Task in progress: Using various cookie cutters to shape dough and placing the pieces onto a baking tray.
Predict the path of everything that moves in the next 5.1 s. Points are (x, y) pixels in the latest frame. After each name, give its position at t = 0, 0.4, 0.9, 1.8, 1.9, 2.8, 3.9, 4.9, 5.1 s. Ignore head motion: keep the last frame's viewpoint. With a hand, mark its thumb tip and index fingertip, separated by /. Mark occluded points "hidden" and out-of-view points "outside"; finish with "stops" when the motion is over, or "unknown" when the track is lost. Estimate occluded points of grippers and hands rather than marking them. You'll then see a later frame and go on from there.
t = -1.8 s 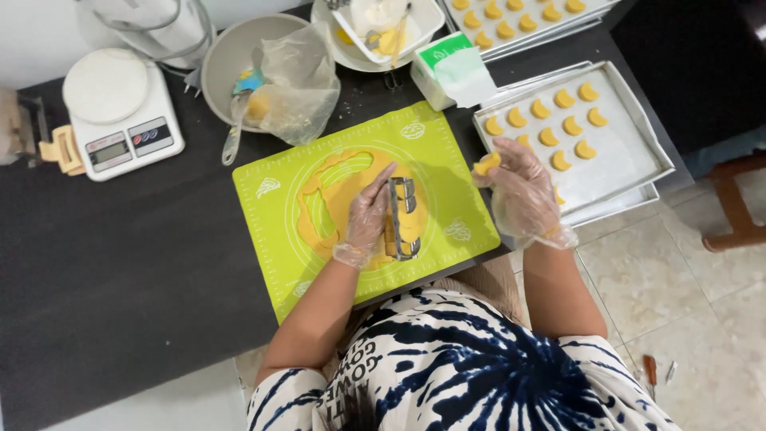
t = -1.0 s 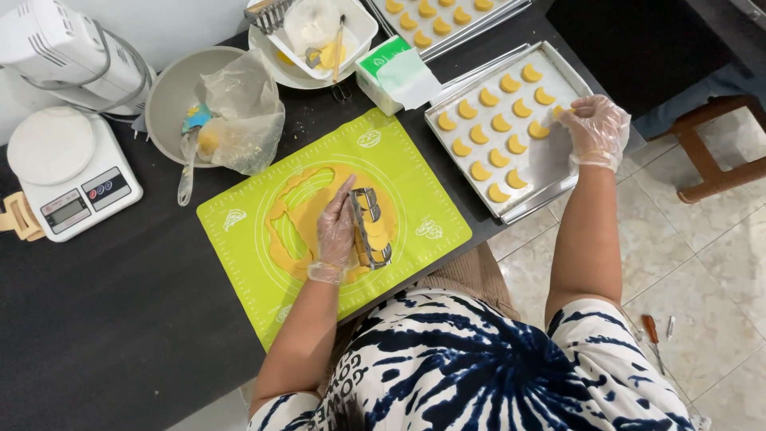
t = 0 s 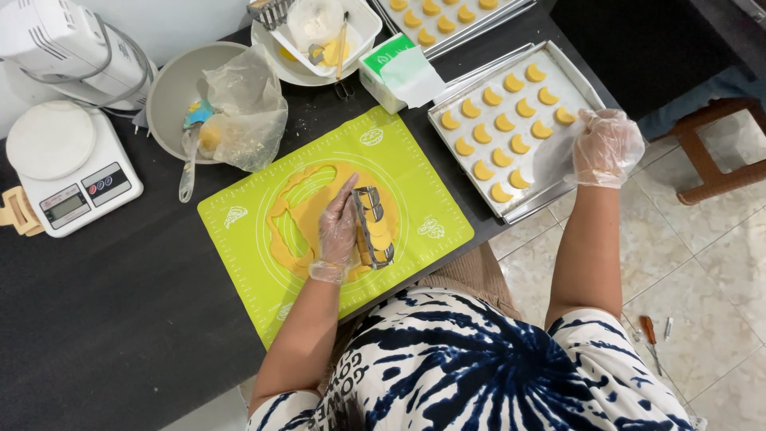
crescent dough piece: (378, 229) (377, 228) (370, 232) (371, 241) (372, 242) (373, 225) (546, 159) (535, 163) (535, 161)
right hand: (585, 110)/(592, 124) (584, 118)/(575, 107) (388, 219)/(369, 198) (374, 227)/(357, 210) (371, 227)/(353, 211) (376, 231)/(379, 219) (551, 163)/(540, 161) (536, 172)/(536, 154) (535, 177)/(535, 153)

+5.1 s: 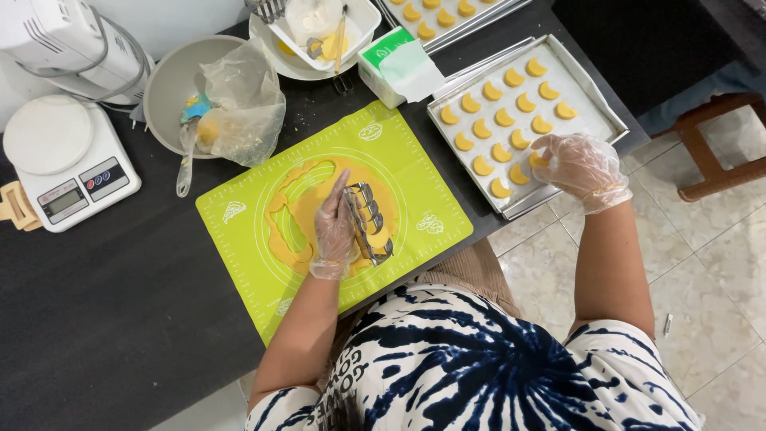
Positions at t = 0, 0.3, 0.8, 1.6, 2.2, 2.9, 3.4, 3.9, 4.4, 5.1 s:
crescent dough piece: (378, 238) (376, 237) (376, 239) (375, 243) (375, 240) (380, 243) (376, 241) (375, 238) (383, 218) (569, 128)
right hand: (537, 175)/(538, 150) (513, 165)/(518, 137) (383, 230)/(369, 210) (372, 234)/(361, 220) (373, 233)/(366, 215) (371, 222)/(358, 213) (378, 256)/(375, 228) (382, 249)/(379, 235) (389, 218)/(390, 213) (577, 126)/(569, 129)

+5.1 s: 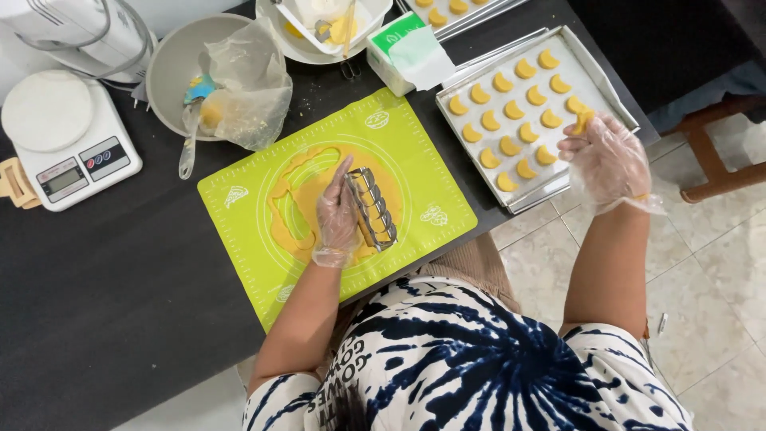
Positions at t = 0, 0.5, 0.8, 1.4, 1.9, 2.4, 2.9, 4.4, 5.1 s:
crescent dough piece: (582, 121) (581, 144) (575, 143) (568, 140) stops
right hand: (591, 119)/(581, 122) (583, 145)/(578, 147) (573, 142)/(568, 134) (572, 156)/(572, 132) (574, 129)/(571, 129) (562, 129)/(585, 130) (585, 146)/(587, 138) (573, 142)/(590, 141) (614, 103)/(626, 93)

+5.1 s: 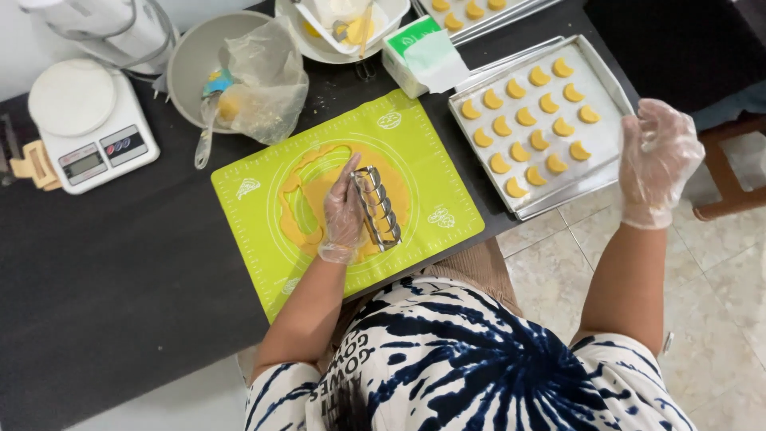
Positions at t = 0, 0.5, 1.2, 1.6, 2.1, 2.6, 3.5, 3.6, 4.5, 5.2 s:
metal crescent cutter with wooden handle: (377, 208) (283, 240) (261, 279) stops
left hand: (355, 182)/(356, 159) (245, 223)/(225, 195) (240, 259)/(231, 243) (233, 262)/(223, 247) (233, 266)/(223, 250) (233, 266)/(223, 250) (232, 260)/(230, 249) stops
right hand: (629, 114)/(642, 104) (456, 195)/(457, 186) (323, 249)/(320, 215) (320, 233)/(316, 207) (323, 232)/(319, 204) (318, 236)/(325, 226) (610, 137)/(621, 143) (600, 135)/(619, 143) (617, 137)/(624, 137) (633, 116)/(649, 117)

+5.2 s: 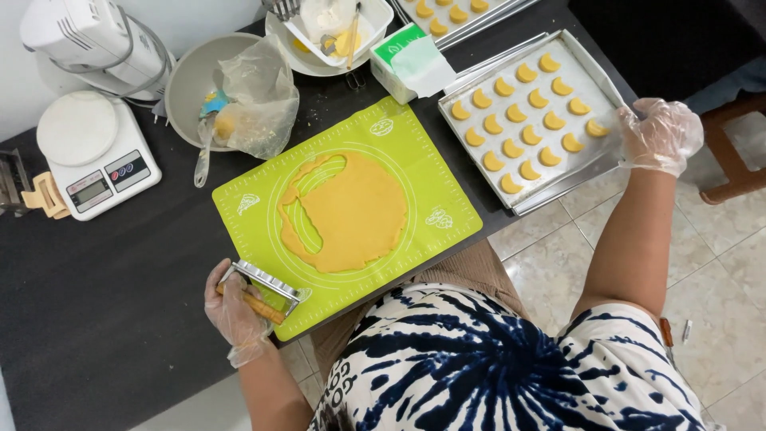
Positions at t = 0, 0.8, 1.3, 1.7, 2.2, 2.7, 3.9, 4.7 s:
metal crescent cutter with wooden handle: (261, 292) (259, 293) (255, 292) (254, 285) (258, 279) stops
metal baking tray of crescent cookies: (537, 119) (536, 126) (567, 131) outside outside outside outside outside
left hand: (233, 273)/(231, 264) (230, 275)/(228, 268) (227, 275)/(223, 266) (225, 268)/(222, 258) (228, 262)/(225, 253) (229, 258)/(227, 250) (230, 254)/(228, 249) (235, 260)/(231, 250)
right hand: (621, 105)/(638, 105) (619, 102)/(626, 108) (663, 115)/(655, 130) (619, 87)/(638, 72) (553, 13)/(557, 17) (477, 11)/(478, 18) (454, 8)/(469, 23) (478, 162)/(477, 153)

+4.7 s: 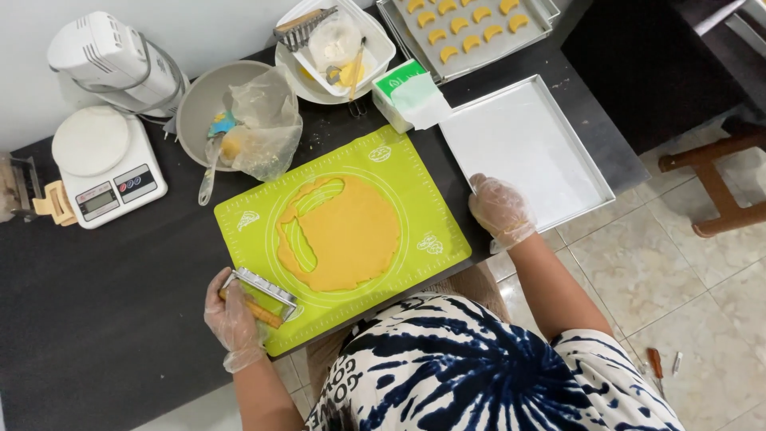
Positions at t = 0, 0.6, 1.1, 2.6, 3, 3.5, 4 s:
thin wooden-handled brush: (357, 67) (357, 67) (356, 59) (385, 38) (517, 103) (483, 129) (470, 136)
left hand: (234, 281)/(231, 270) (236, 285)/(224, 270) (214, 284)/(214, 275) (209, 281)/(199, 277) stops
right hand: (472, 195)/(472, 185) (418, 130)/(412, 113) (341, 77)/(347, 78) (405, 19)/(401, 25) (534, 91)/(552, 83) (496, 118)/(499, 118) (487, 125)/(486, 122)

